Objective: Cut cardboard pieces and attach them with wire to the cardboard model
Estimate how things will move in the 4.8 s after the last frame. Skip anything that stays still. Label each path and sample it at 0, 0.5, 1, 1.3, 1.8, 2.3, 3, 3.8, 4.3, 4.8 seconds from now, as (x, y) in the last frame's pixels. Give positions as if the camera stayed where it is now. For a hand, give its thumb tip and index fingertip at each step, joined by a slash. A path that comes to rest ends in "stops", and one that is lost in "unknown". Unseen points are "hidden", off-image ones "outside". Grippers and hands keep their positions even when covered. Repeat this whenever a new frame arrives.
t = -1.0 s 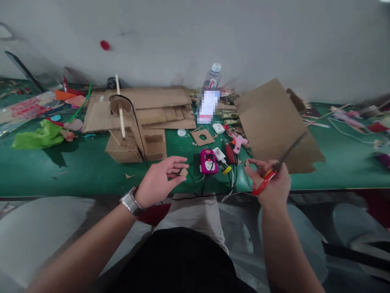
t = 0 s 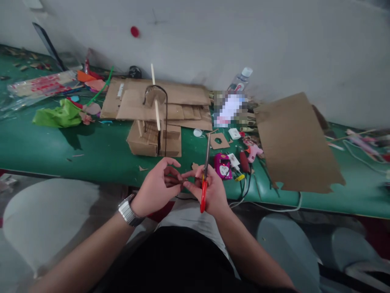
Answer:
red and yellow scissors: (205, 176) (206, 183) (190, 201) (190, 200) (189, 201) (197, 195) (213, 190) (211, 190) (200, 168) (197, 144)
small cardboard disc: (181, 181) (181, 171) (180, 172) (180, 171) (180, 172) (183, 184) (193, 190) (191, 188) (183, 176) (175, 167)
left hand: (185, 185)/(178, 167) (179, 170)/(179, 179) (177, 171)/(176, 181) (177, 171)/(176, 181) (178, 170)/(176, 181) (182, 178)/(177, 191) (191, 189)/(191, 197) (189, 186)/(186, 196) (182, 174)/(186, 180) (178, 167)/(183, 171)
right hand: (185, 182)/(199, 177) (196, 185)/(195, 184) (181, 204)/(180, 205) (182, 200)/(182, 204) (181, 201)/(181, 207) (181, 199)/(184, 194) (186, 194)/(196, 187) (186, 196)/(193, 185) (194, 178)/(196, 163) (197, 149)/(193, 137)

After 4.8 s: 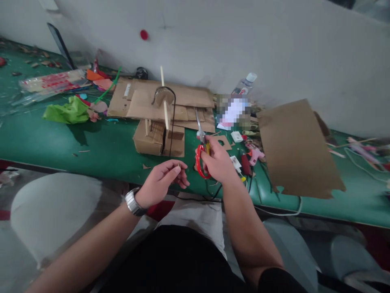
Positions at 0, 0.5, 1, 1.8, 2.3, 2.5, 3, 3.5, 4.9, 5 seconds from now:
small cardboard disc: (179, 166) (177, 165) (173, 163) (182, 166) (184, 169) (184, 169) (184, 170) (184, 171) (184, 180) (182, 176)
small cardboard disc: hidden hidden hidden (188, 163) (187, 169) (187, 169) (186, 170) (187, 172) (189, 181) hidden
left hand: (182, 166)/(187, 170) (176, 164)/(182, 164) (174, 163)/(176, 159) (182, 164)/(184, 161) (187, 169)/(183, 167) (187, 170)/(182, 171) (189, 174)/(179, 175) (188, 173)/(183, 172) (185, 175)/(178, 179) (183, 174)/(178, 178)
right hand: (200, 149)/(197, 137) (197, 153)/(198, 144) (194, 164)/(191, 156) (188, 169)/(186, 155) (186, 172)/(183, 165) (187, 172)/(185, 166) (189, 173)/(183, 164) (188, 175)/(183, 168) (195, 176)/(194, 177) (202, 173)/(199, 174)

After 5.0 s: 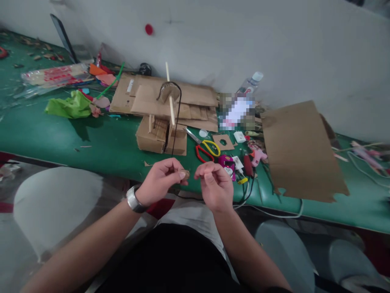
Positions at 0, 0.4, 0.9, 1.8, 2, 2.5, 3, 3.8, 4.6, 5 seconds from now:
small cardboard disc: (185, 175) hidden hidden (190, 176) (190, 176) (188, 176) (187, 176) (194, 177) stops
left hand: (186, 173)/(181, 177) (189, 190)/(187, 197) (189, 189)/(188, 193) (194, 178)/(190, 185) (193, 178)/(194, 183) (193, 178)/(191, 184) (195, 180)/(190, 186) (193, 175)/(193, 182) (192, 177)/(188, 183) (193, 177)/(193, 175)
right hand: (206, 172)/(203, 174) (199, 165)/(201, 165) (200, 174)/(194, 173) (192, 182)/(189, 172) (192, 182)/(189, 173) (190, 184)/(187, 173) (193, 182)/(187, 175) (196, 180)/(192, 172) (195, 181)/(191, 172) (196, 181)/(196, 171)

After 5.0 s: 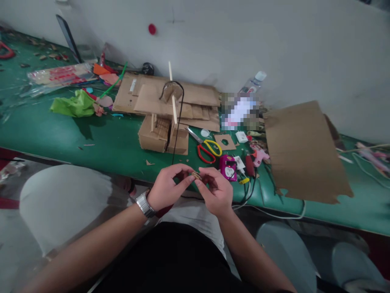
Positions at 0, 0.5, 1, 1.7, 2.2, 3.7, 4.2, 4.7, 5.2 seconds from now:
small cardboard disc: (196, 175) (197, 177) (196, 174) (196, 175) (195, 176) (190, 171) (195, 169) (192, 171) (182, 181)
left hand: (194, 176)/(194, 174) (194, 177)/(194, 178) (195, 178)/(195, 177) (194, 178)/(194, 177) (193, 178)/(194, 178) (188, 173)/(186, 177) (177, 165)/(175, 157) (186, 168)/(186, 173) (169, 155)/(173, 152)
right hand: (198, 180)/(197, 170) (198, 181)/(198, 170) (199, 177)/(196, 174) (198, 178)/(195, 173) (198, 179)/(195, 175) (191, 174)/(187, 166) (194, 168)/(193, 165) (192, 172)/(190, 169) (184, 184)/(180, 183)

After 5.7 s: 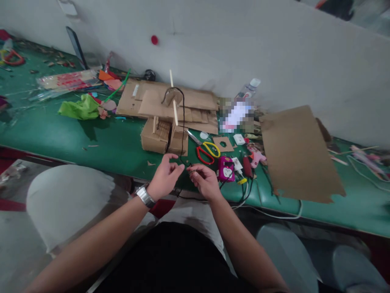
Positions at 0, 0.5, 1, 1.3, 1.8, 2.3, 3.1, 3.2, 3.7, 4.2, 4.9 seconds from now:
small cardboard disc: (190, 170) (193, 172) (183, 177) (190, 170) (189, 169) (189, 169) (189, 172) (189, 171) (189, 170) (187, 171) (184, 165)
left hand: (184, 165)/(180, 159) (192, 174)/(188, 181) (178, 157)/(180, 154) (184, 164)/(181, 158) (189, 171)/(187, 173) (188, 170)/(186, 176) (189, 170)/(184, 176) (189, 170)/(183, 177) (192, 170)/(185, 177) (190, 167)/(186, 175) (185, 166)/(181, 170)
right hand: (192, 172)/(189, 169) (196, 170)/(195, 168) (185, 180)/(182, 179) (191, 171)/(188, 168) (191, 172)/(189, 167) (188, 173)/(188, 166) (186, 176)/(186, 167) (186, 176)/(186, 168) (186, 174)/(188, 166) (183, 177)/(185, 166) (190, 175)/(190, 170)

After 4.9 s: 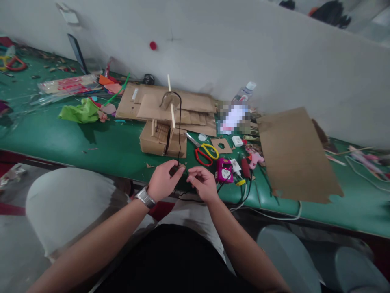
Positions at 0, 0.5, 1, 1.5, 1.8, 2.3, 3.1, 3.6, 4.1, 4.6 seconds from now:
small cardboard disc: (182, 167) (183, 165) (187, 172) (191, 183) (192, 185) (187, 171) (183, 170) (190, 178) (184, 167) (186, 171)
left hand: (183, 168)/(179, 172) (186, 164)/(182, 170) (190, 173)/(185, 178) (194, 184)/(188, 189) (193, 185)/(186, 190) (191, 173)/(184, 176) (182, 172)/(181, 174) (190, 183)/(186, 184) (188, 169)/(184, 170) (188, 175)/(183, 176)
right hand: (188, 177)/(188, 172) (186, 181)/(188, 174) (196, 171)/(200, 167) (192, 173)/(196, 170) (189, 174)/(193, 171) (187, 174)/(189, 174) (189, 175)/(189, 173) (192, 171)/(192, 169) (189, 175)/(187, 171) (191, 172)/(192, 172)

